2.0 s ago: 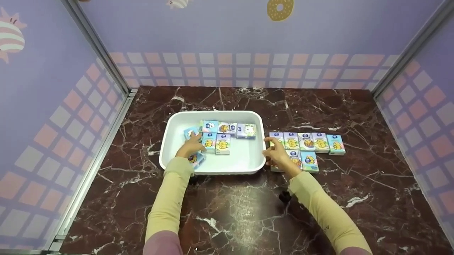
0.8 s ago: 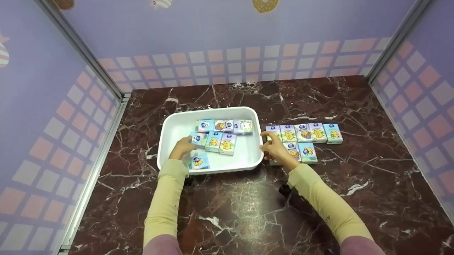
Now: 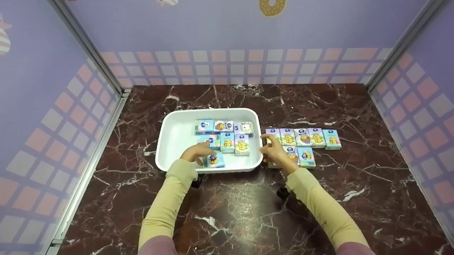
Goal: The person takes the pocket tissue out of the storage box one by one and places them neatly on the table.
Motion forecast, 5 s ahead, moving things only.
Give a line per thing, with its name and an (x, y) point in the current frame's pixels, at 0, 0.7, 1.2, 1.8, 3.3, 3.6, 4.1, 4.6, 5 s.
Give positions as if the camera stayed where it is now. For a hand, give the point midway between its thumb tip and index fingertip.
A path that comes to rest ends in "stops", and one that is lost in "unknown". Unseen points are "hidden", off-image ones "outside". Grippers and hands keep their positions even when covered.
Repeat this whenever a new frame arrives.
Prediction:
purple tissue pack with yellow cartoon: (242, 145) (242, 144) (242, 144) (242, 144) (241, 145) (241, 145) (236, 148) (231, 149) (229, 149)
blue tissue pack with white cat: (210, 142) (210, 142) (210, 142) (210, 142) (210, 142) (210, 142) (204, 141) (201, 141) (200, 140)
blue tissue pack with yellow cartoon: (227, 142) (227, 142) (227, 142) (227, 142) (227, 142) (227, 142) (221, 142) (218, 142) (217, 143)
left hand: (210, 144) (198, 134) (172, 133) (160, 137) stops
right hand: (257, 141) (257, 141) (257, 141) (257, 141) (237, 134) (238, 136) (238, 140) (235, 143) (231, 146)

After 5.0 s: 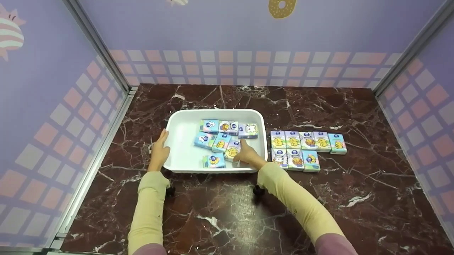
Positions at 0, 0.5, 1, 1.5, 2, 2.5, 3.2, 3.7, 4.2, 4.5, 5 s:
purple tissue pack with yellow cartoon: (233, 149) (235, 150) (238, 146) (257, 142) (284, 142) (307, 145) (325, 155) (327, 157) stops
right hand: (235, 147) (238, 152) (242, 145) (260, 138) (286, 140) (309, 143) (327, 152) (330, 155) (329, 156) (328, 154) (316, 145)

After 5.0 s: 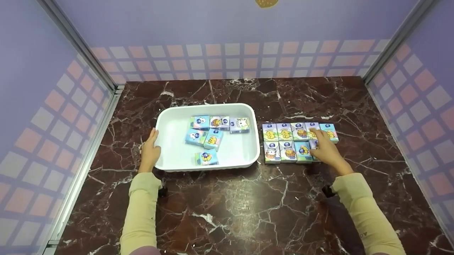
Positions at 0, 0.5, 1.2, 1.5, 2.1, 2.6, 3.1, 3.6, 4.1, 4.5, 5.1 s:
blue tissue pack with colorful cartoon: (206, 158) (206, 158) (206, 158) (206, 158) (207, 158) (206, 158) (206, 158) (208, 158) (213, 156) (224, 149) (250, 140)
right hand: (307, 137) (278, 134) (240, 141) (228, 145) (212, 151) (209, 152) (208, 153) (213, 156) (214, 149) (223, 140) (250, 128)

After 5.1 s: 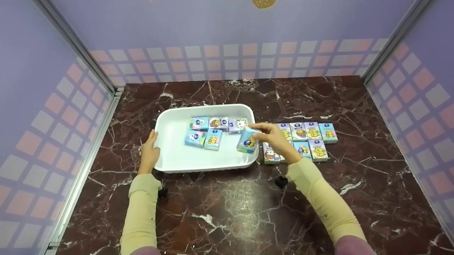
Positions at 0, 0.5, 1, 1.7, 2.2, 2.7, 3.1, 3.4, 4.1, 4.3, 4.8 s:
blue tissue pack with colorful cartoon: (248, 141) (286, 140) (315, 143) (337, 149) stops
right hand: (249, 128) (281, 125) (309, 129) (334, 135) (333, 136) (336, 136) (337, 131) (329, 122) (293, 116) (281, 118) (253, 123)

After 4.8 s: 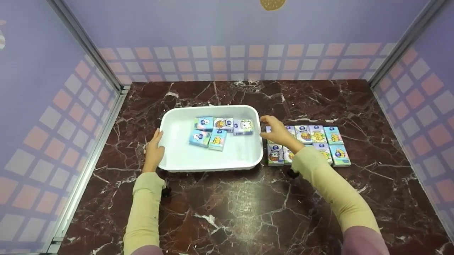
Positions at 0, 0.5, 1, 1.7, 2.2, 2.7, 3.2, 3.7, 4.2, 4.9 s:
purple tissue pack with white cat: (243, 127) (243, 127) (242, 126) (242, 128) (241, 130) (240, 133) (242, 131) (249, 121) (268, 115) (303, 124)
right hand: (258, 125) (245, 126) (243, 129) (243, 130) (243, 132) (243, 133) (240, 129) (249, 121) (268, 118) (302, 130)

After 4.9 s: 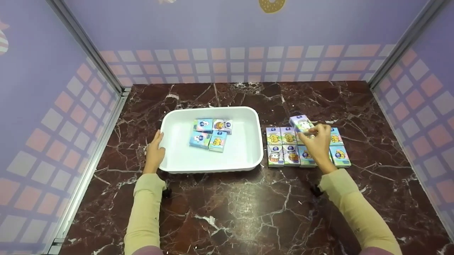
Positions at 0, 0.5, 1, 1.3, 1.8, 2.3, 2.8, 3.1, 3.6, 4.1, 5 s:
purple tissue pack with white cat: (302, 125) (312, 136) (297, 136) (285, 123) (275, 118) stops
right hand: (302, 131) (312, 143) (296, 141) (284, 127) (272, 121) (269, 119) (269, 121) (268, 122) (269, 122) (257, 124) (252, 119)

